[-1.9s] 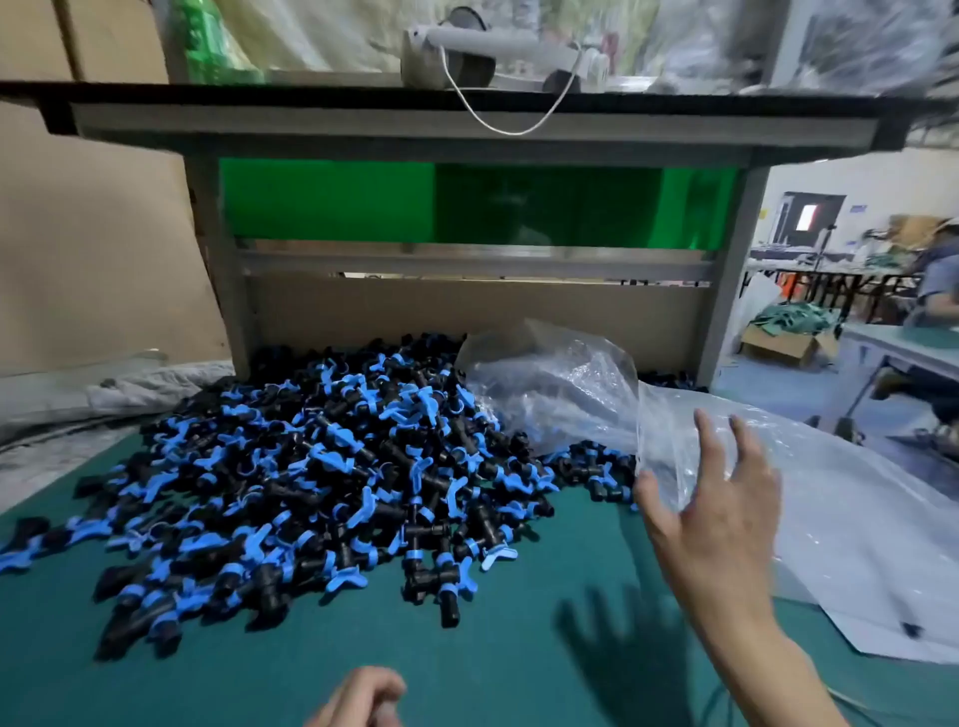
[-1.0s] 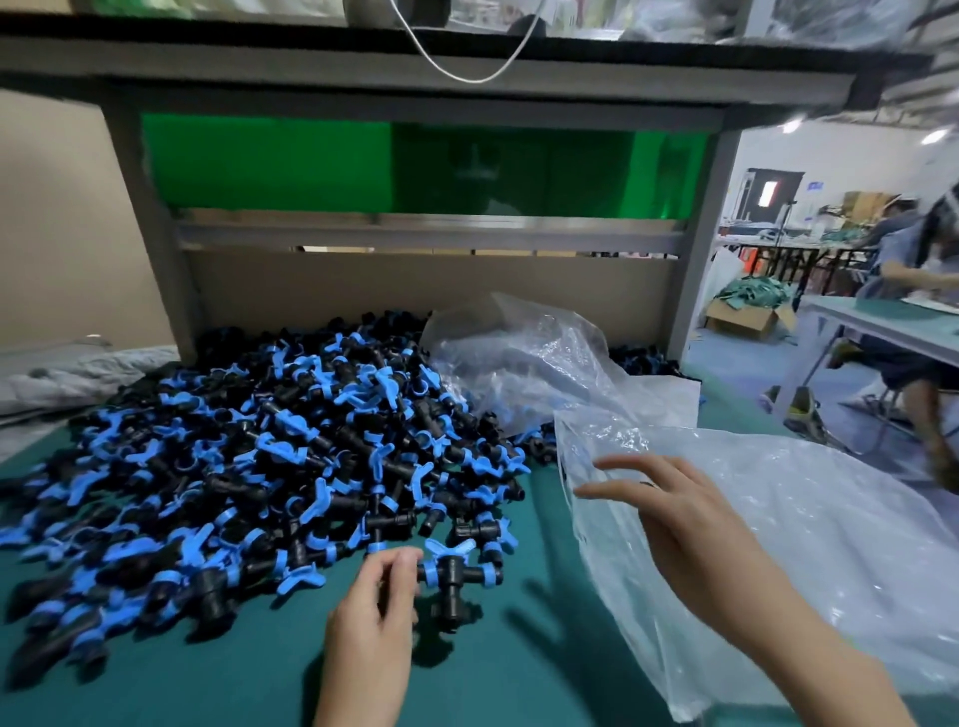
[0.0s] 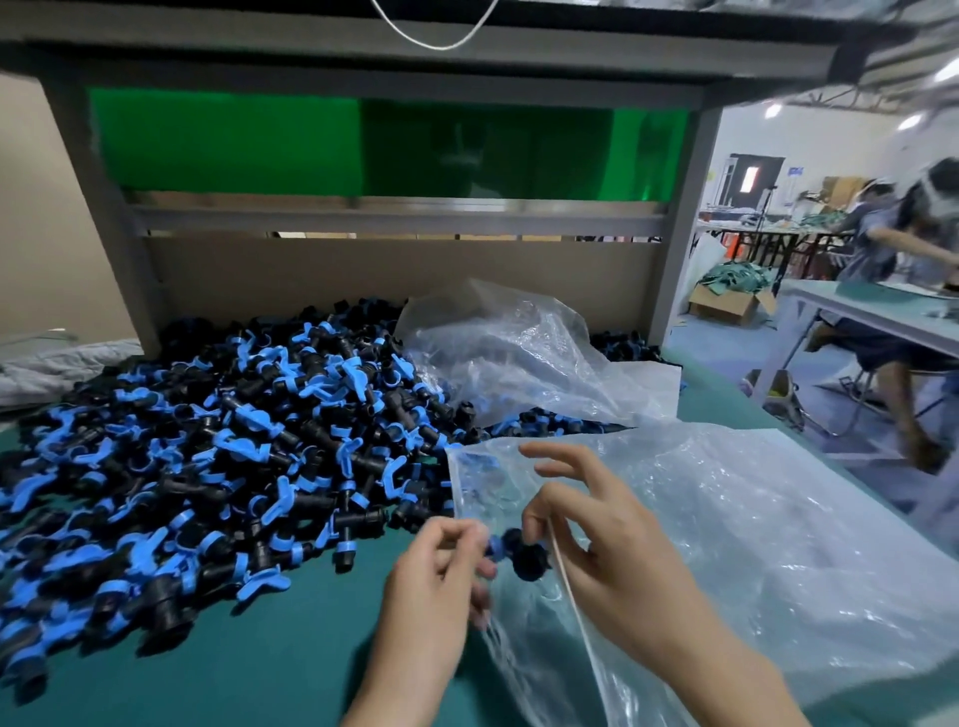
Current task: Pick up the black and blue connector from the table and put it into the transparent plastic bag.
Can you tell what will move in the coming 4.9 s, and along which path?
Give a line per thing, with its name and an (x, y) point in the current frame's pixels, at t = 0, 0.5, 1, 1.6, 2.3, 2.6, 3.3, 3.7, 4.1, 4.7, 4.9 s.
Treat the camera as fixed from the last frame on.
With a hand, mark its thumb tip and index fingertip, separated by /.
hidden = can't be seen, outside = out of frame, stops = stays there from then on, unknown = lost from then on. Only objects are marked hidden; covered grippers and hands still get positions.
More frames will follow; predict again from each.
transparent plastic bag: (727, 562) (754, 557) (715, 565) (664, 547) (662, 555) (671, 548) (680, 542) (675, 545) (658, 555) (650, 532) (645, 534)
black and blue connector: (520, 552) (592, 526) (655, 503) (655, 503) (655, 503) (655, 503) hidden hidden hidden hidden hidden
black and blue connector: (417, 517) (417, 517) (418, 527) (420, 537) (422, 528) (517, 514) (661, 526) (744, 532) stops
black and blue connector: (355, 525) (355, 525) (355, 525) (355, 525) (355, 525) (355, 525) (355, 525) (355, 525) (366, 509) (386, 482) (411, 485)
right hand: (543, 508)/(535, 537) (543, 512)/(532, 528) (537, 496)/(524, 508) (538, 500)/(520, 504) (541, 496)/(525, 503) (552, 484)/(536, 485) (582, 483)/(565, 472) (567, 485)/(549, 481) (546, 502)/(533, 507) (557, 494)/(542, 499) (553, 494)/(538, 500)

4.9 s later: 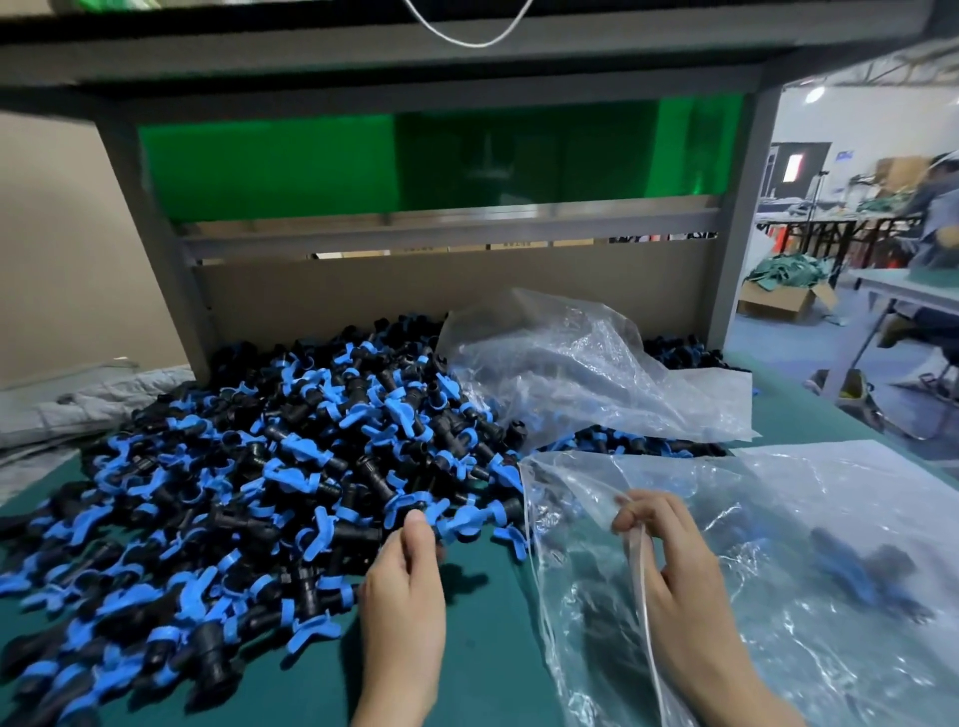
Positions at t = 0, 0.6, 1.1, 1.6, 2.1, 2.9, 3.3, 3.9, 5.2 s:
transparent plastic bag: (757, 585) (762, 591) (793, 592) (806, 599) (785, 611) (785, 619) (784, 613) (761, 597) (802, 587)
black and blue connector: (468, 520) (506, 507) (586, 547) (777, 560) (777, 560) (777, 560) (777, 560) (777, 560) hidden
black and blue connector: hidden (401, 582) (401, 582) (401, 582) (427, 579) (494, 579) (500, 565) (474, 525) hidden
left hand: (416, 516)/(444, 559) (469, 533)/(480, 514) (560, 562)/(560, 541) (597, 553)/(608, 516) (420, 552)/(422, 566) (469, 601)/(465, 570) (464, 563)/(471, 556) (416, 525)/(439, 538) (528, 550)/(544, 516)
right hand: (629, 528)/(613, 537) (635, 527)/(617, 537) (648, 521)/(627, 522) (667, 522)/(648, 515) (637, 528)/(619, 528) (635, 530)/(619, 531) (635, 527)/(620, 531) (629, 526)/(612, 528) (648, 520)/(623, 511)

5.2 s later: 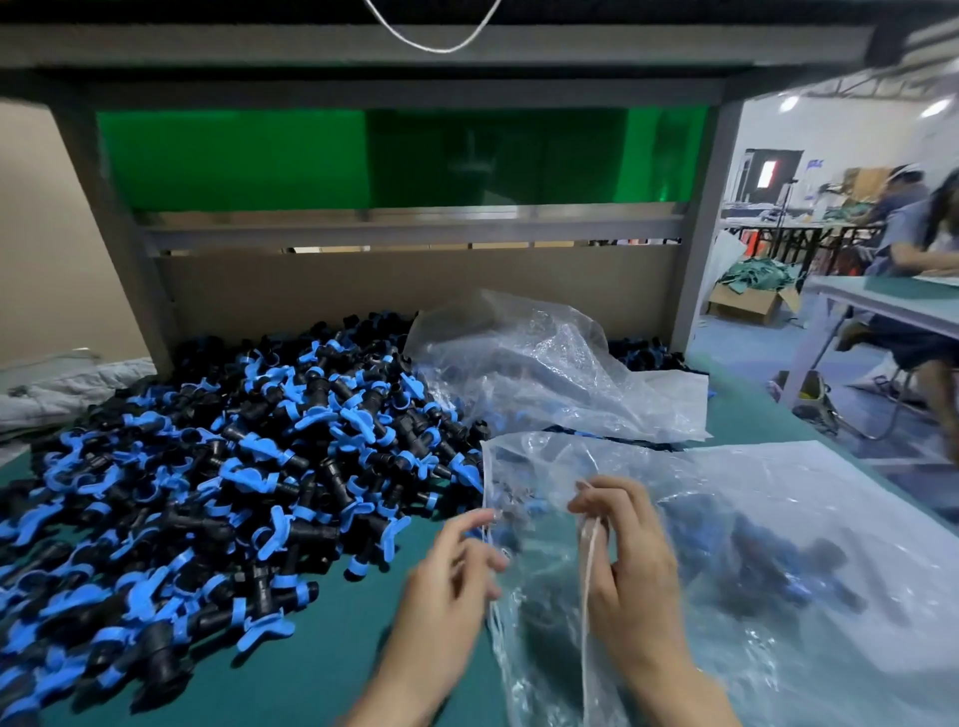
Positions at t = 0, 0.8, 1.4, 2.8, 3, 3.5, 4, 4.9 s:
transparent plastic bag: (727, 582) (699, 593) (696, 592) (702, 600) (717, 604) (754, 598) (721, 597) (720, 589)
black and blue connector: (372, 537) (367, 539) (446, 548) (463, 532) (509, 566) hidden hidden hidden
left hand: (480, 548)/(496, 515) (371, 559)/(350, 542) (408, 541)/(422, 533) (416, 543)/(423, 533) (478, 575)/(479, 557) (611, 507)/(632, 537) (425, 552)/(435, 529) (424, 512)/(456, 429)
right hand: (592, 519)/(569, 510) (557, 541)/(536, 539) (559, 543)/(536, 538) (565, 529)/(543, 518) (581, 513)/(563, 495) (607, 523)/(589, 499) (563, 529)/(544, 524) (582, 523)/(567, 514)

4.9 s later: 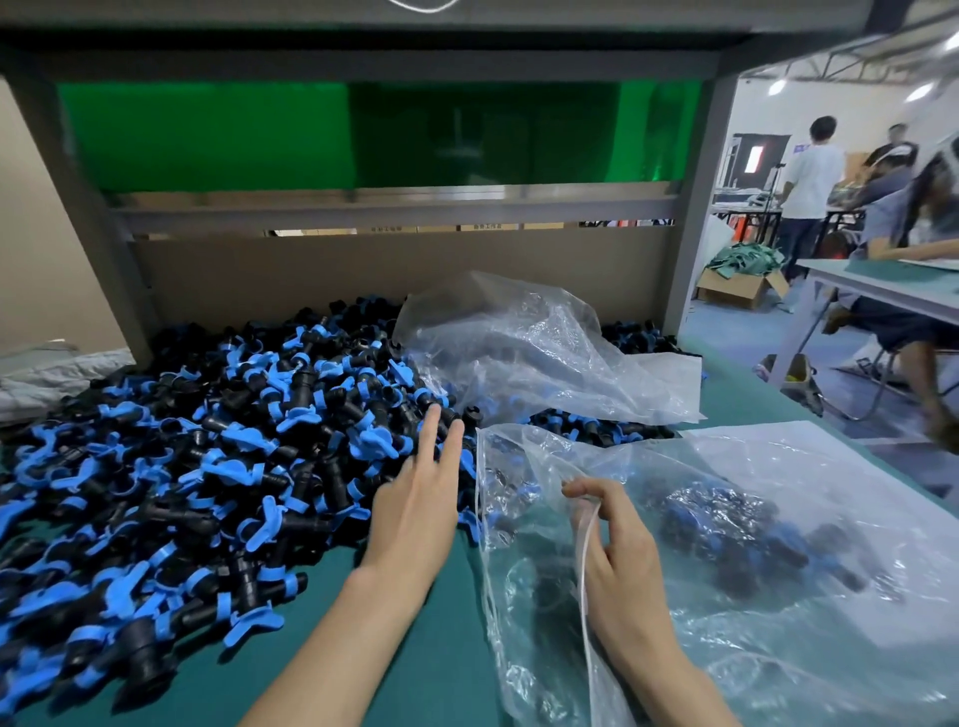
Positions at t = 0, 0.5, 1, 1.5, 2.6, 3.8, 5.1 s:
transparent plastic bag: (719, 570) (736, 573) (724, 577) (713, 580) (745, 584) (707, 580) (699, 580)
black and blue connector: hidden (450, 463) (419, 492) (418, 490) (554, 524) hidden hidden
black and blue connector: hidden hidden hidden hidden (419, 517) (434, 531) (421, 517)
left hand: (416, 499)/(448, 413) (451, 472)/(437, 461) (406, 525)/(406, 509) (394, 510)/(423, 529) (546, 526)/(541, 524) (397, 552)/(419, 539) (381, 533)/(391, 517)

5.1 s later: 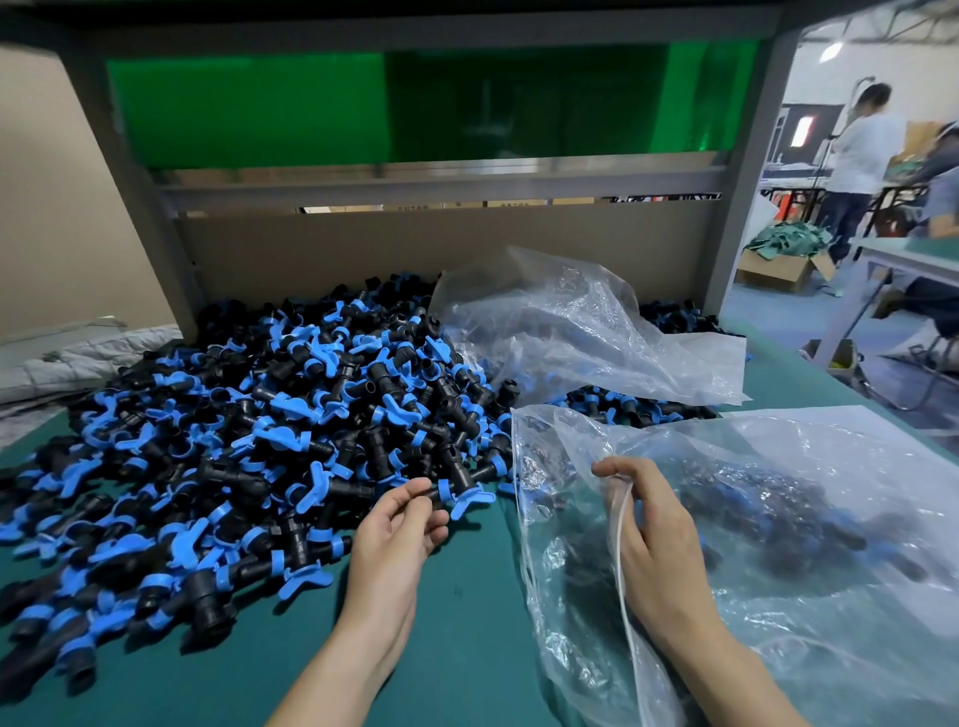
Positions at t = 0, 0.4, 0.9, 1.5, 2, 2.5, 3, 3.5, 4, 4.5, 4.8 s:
transparent plastic bag: (749, 558) (751, 558) (748, 558) (750, 559) (749, 559) (795, 560) (795, 551) (758, 563) (744, 561) stops
black and blue connector: (462, 487) (459, 475) (463, 479) (495, 482) (527, 504) (599, 495) hidden hidden hidden hidden hidden
black and blue connector: (336, 489) (336, 489) (336, 489) (336, 489) (336, 489) (336, 489) (336, 489) (336, 489) (344, 491) (401, 469) (469, 500)
left hand: (423, 501)/(431, 486) (427, 507)/(432, 492) (431, 509)/(435, 491) (457, 514)/(464, 492) (481, 520)/(495, 501) (600, 475)/(618, 501) (592, 483)/(611, 482) (404, 495)/(411, 475) (344, 514)/(330, 468) (395, 469)/(378, 441) (459, 536)/(463, 478)
right hand: (613, 486)/(593, 475) (611, 485)/(594, 476) (610, 484)/(594, 476) (600, 487)/(585, 479) (580, 514)/(556, 492) (634, 470)/(623, 438) (627, 488)/(613, 449) (601, 488)/(584, 476) (587, 507)/(565, 500) stops

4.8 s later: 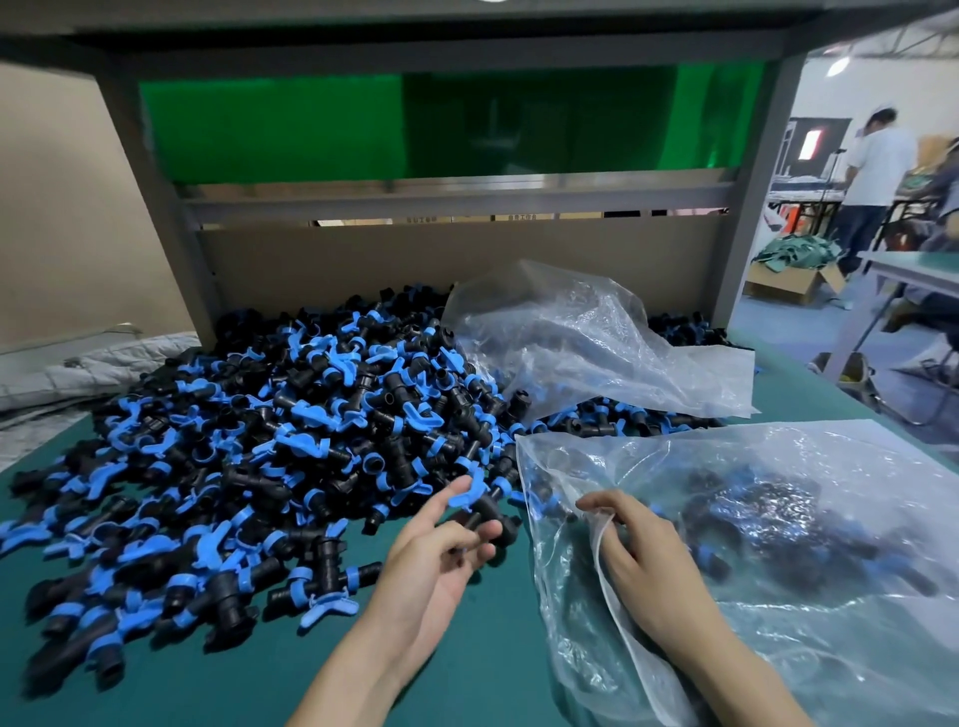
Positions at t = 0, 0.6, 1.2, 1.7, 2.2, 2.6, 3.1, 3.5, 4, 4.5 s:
transparent plastic bag: (754, 570) (760, 572) (760, 573) (758, 572) (756, 572) (764, 567) (796, 562) (780, 557) (758, 566) (752, 562)
black and blue connector: (482, 507) (489, 513) (482, 533) (497, 497) (505, 507) (475, 492) hidden hidden hidden hidden
black and blue connector: hidden hidden hidden hidden hidden hidden (512, 467) (512, 467) (512, 467) (521, 525)
left hand: (473, 542)/(477, 486) (468, 502)/(468, 500) (480, 506)/(485, 487) (453, 503)/(464, 490) (461, 507)/(469, 490) (454, 497)/(472, 513) (654, 489)/(672, 520) (531, 510)/(559, 499) (514, 499)/(512, 467) (481, 526)/(482, 511)
right hand: (601, 521)/(577, 511) (599, 519)/(576, 511) (599, 517)/(576, 509) (607, 515)/(582, 501) (605, 512)/(582, 498) (615, 499)/(596, 480) (643, 492)/(635, 452) (610, 501)/(597, 471) (619, 496)/(606, 478) (620, 496)/(606, 477)

